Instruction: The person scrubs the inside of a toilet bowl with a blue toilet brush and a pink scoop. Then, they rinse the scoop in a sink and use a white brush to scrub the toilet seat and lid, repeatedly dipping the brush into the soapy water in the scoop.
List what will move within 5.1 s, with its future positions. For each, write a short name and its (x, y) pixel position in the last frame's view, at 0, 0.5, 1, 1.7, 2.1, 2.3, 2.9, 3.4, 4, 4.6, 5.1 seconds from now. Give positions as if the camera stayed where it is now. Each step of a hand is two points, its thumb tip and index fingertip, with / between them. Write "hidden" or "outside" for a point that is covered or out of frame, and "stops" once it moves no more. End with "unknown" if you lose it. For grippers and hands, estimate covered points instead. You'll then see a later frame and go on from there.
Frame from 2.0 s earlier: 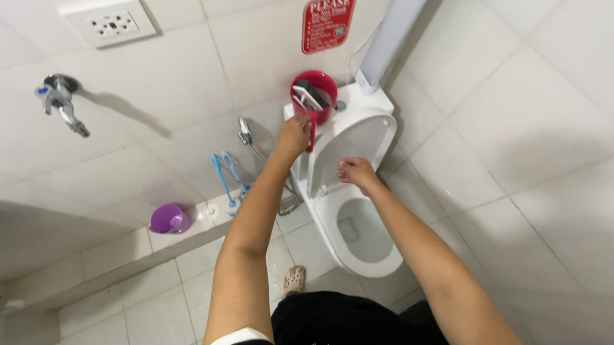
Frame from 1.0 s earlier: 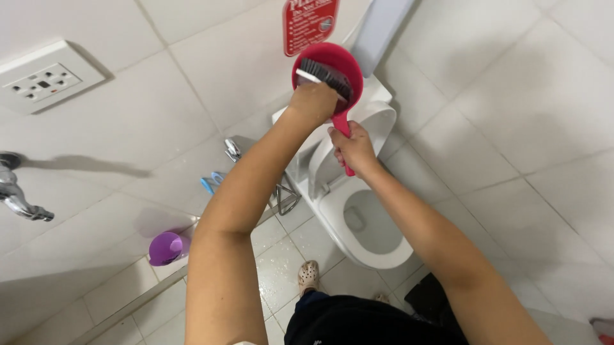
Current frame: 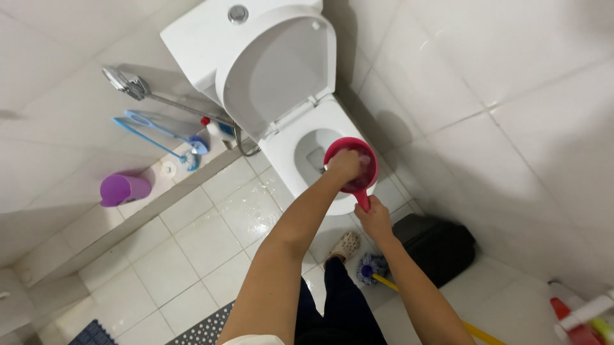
pink-red plastic scoop: (353, 166) (307, 156) (312, 150) (342, 151) (363, 159) (368, 177) (365, 209) (357, 252) (317, 237) (288, 220) (263, 183)
white scrub brush with dark bristles: (298, 125) (274, 150) (279, 124) (320, 142) (331, 142) (320, 152) (338, 182) (316, 206) (301, 226) (275, 190) (225, 158)
left hand: (360, 173)/(353, 169) (271, 149)/(264, 143) (280, 133)/(277, 121) (315, 145)/(314, 131) (332, 155)/(328, 147) (329, 162)/(328, 148) (333, 184)/(337, 173) (320, 213)/(323, 202) (302, 233)/(303, 222) (284, 205)/(285, 198) (239, 171)/(237, 163)
right hand: (355, 205)/(361, 206) (304, 190)/(308, 193) (299, 183)/(303, 186) (331, 185)/(337, 186) (352, 194)/(356, 196) (357, 209)/(360, 210) (345, 239)/(347, 242) (335, 271)/(337, 276) (301, 269)/(306, 269) (274, 257)/(283, 258) (252, 218)/(258, 222)

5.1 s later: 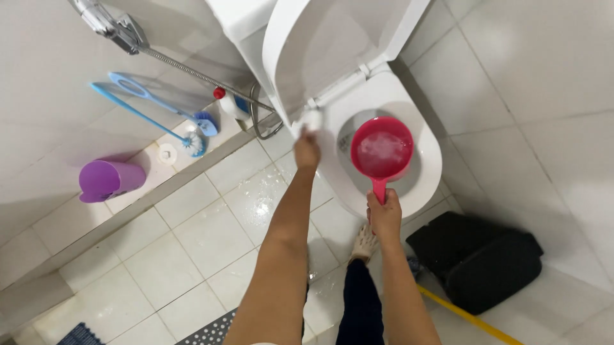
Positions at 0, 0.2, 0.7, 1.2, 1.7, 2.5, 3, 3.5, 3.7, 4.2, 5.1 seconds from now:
pink-red plastic scoop: (382, 150) (374, 129) (399, 103) (404, 81) (409, 66) outside (479, 61) (462, 72) (463, 72) (426, 67) (399, 97)
white scrub brush with dark bristles: (309, 123) (310, 108) (353, 87) (299, 41) (316, 53) (357, 29) (392, 42) (368, 81) (351, 79) (301, 64) (309, 85)
left hand: (325, 138)/(320, 129) (314, 115)/(306, 105) (361, 90)/(359, 81) (317, 58)/(314, 51) (322, 68)/(330, 57) (369, 46)/(376, 31) (405, 57)/(407, 42) (383, 74)/(377, 63) (364, 88)/(362, 80) (320, 74)/(307, 61) (320, 94)/(321, 79)
right hand: (368, 191)/(373, 197) (365, 170)/(371, 175) (393, 142)/(399, 147) (407, 124)/(410, 128) (409, 112)/(410, 111) (477, 62)/(478, 61) (470, 112)/(471, 111) (458, 118)/(459, 116) (458, 119)/(460, 118) (427, 122)/(428, 122) (399, 146)/(401, 145)

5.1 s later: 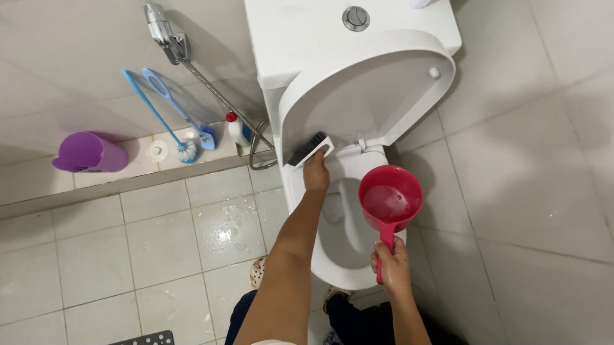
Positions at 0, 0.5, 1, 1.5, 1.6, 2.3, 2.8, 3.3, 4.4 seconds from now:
pink-red plastic scoop: (390, 196) (394, 201) (411, 194) (430, 177) (439, 173) (532, 195) (483, 199) (521, 142) (488, 193)
white scrub brush with dark bristles: (312, 150) (290, 160) (344, 154) (320, 143) (326, 152) (423, 106) (371, 121) (398, 128) (400, 120)
left hand: (319, 162)/(324, 149) (306, 161)/(304, 155) (353, 165)/(352, 158) (329, 157)/(326, 149) (340, 168)/(335, 156) (434, 131)/(437, 121) (378, 139)/(382, 125) (415, 138)/(410, 130) (409, 133)/(409, 123)
right hand: (378, 242)/(380, 239) (381, 240)/(382, 239) (395, 241)/(398, 239) (424, 233)/(422, 226) (433, 229)/(432, 223) (522, 254)/(518, 248) (480, 256)/(476, 249) (486, 213)/(489, 200) (469, 236)/(470, 233)

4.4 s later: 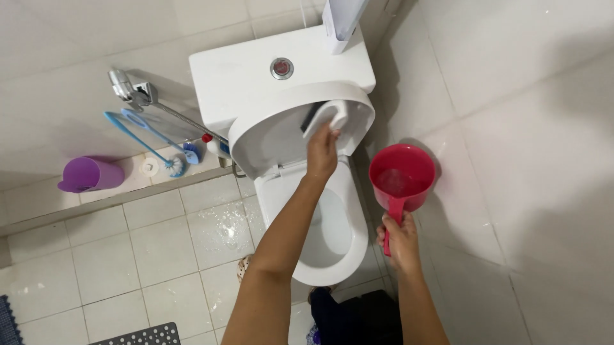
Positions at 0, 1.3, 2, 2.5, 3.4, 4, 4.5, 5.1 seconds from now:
pink-red plastic scoop: (402, 176) (305, 176) (315, 194) (333, 183) (374, 188) (356, 181) (293, 202) (301, 221)
white scrub brush with dark bristles: (324, 118) (234, 126) (254, 156) (303, 148) (345, 113) (257, 157) (212, 155) (245, 176)
left hand: (332, 129)/(333, 119) (241, 143)/(242, 138) (254, 157)/(253, 149) (303, 152)/(302, 149) (354, 126)/(351, 115) (260, 163)/(258, 154) (222, 171)/(219, 166) (242, 177)/(244, 173)
right hand: (386, 215)/(390, 212) (288, 212)/(294, 211) (296, 224)/(300, 224) (318, 219)/(323, 217) (356, 230)/(361, 229) (341, 229)/(346, 224) (272, 244)/(278, 242) (279, 254)/(285, 252)

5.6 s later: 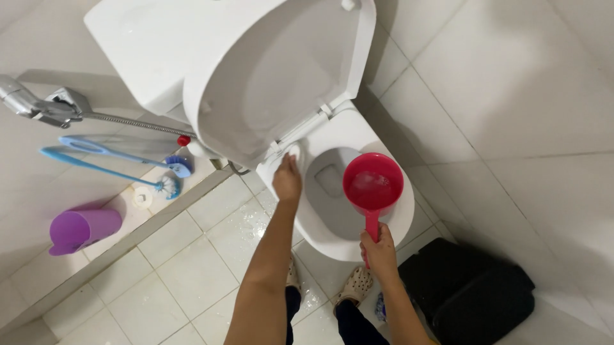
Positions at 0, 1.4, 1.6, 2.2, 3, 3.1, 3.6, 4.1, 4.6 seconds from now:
pink-red plastic scoop: (372, 184) (457, 199) (443, 200) (407, 206) (330, 230) (309, 234) (199, 175) (182, 13) outside
white scrub brush with dark bristles: (293, 156) (391, 208) (360, 161) (364, 228) (223, 220) (191, 227) (30, 243) outside outside
white toilet lid: (280, 75) (280, 75) (280, 75) (280, 75) (280, 75) (280, 75) (280, 75) (280, 75) (264, 40)
left hand: (293, 156)/(291, 154) (398, 208)/(396, 205) (367, 166)/(368, 159) (366, 235)/(371, 222) (227, 235)/(217, 215) (199, 248)/(188, 224) (55, 272)/(25, 235) outside outside
right hand: (361, 231)/(366, 227) (449, 237)/(441, 239) (434, 238)/(426, 242) (400, 248)/(390, 250) (342, 312)/(336, 303) (322, 333)/(317, 319) (227, 292)/(228, 290) (173, 72)/(173, 95) (165, 41)/(173, 32)

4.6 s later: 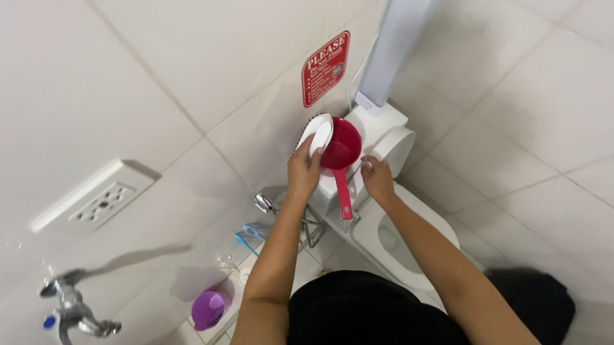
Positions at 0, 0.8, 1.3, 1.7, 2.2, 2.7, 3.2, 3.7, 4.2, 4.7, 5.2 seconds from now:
pink-red plastic scoop: (341, 147) (341, 147) (341, 147) (341, 147) (341, 147) (341, 147) (412, 137) (491, 214) (476, 213) (466, 212) (467, 217)
white scrub brush with dark bristles: (316, 135) (431, 156) (474, 212) (450, 239) (449, 237) (422, 227) (415, 225) (436, 237) (441, 233) (426, 228) (426, 227)
white toilet lid: (387, 156) (436, 191) (453, 225) (430, 226) (431, 225) (482, 217) stops
left hand: (320, 148)/(313, 135) (431, 178)/(426, 159) (478, 221)/(466, 208) (455, 245)/(444, 237) (455, 242)/(442, 235) (428, 233)/(419, 226) (420, 230)/(410, 222) (441, 242)/(430, 236) (448, 232)/(445, 222) (427, 222)/(425, 215) (435, 232)/(433, 220)
right hand: (362, 166)/(362, 161) (420, 206)/(441, 203) (490, 260)/(485, 265) (483, 278)/(474, 283) (474, 280)/(466, 282) (438, 194)/(428, 188) (437, 178)/(427, 182) (499, 251)/(495, 249) (483, 250)/(482, 243) (465, 249)/(467, 244) (464, 245)/(462, 245)

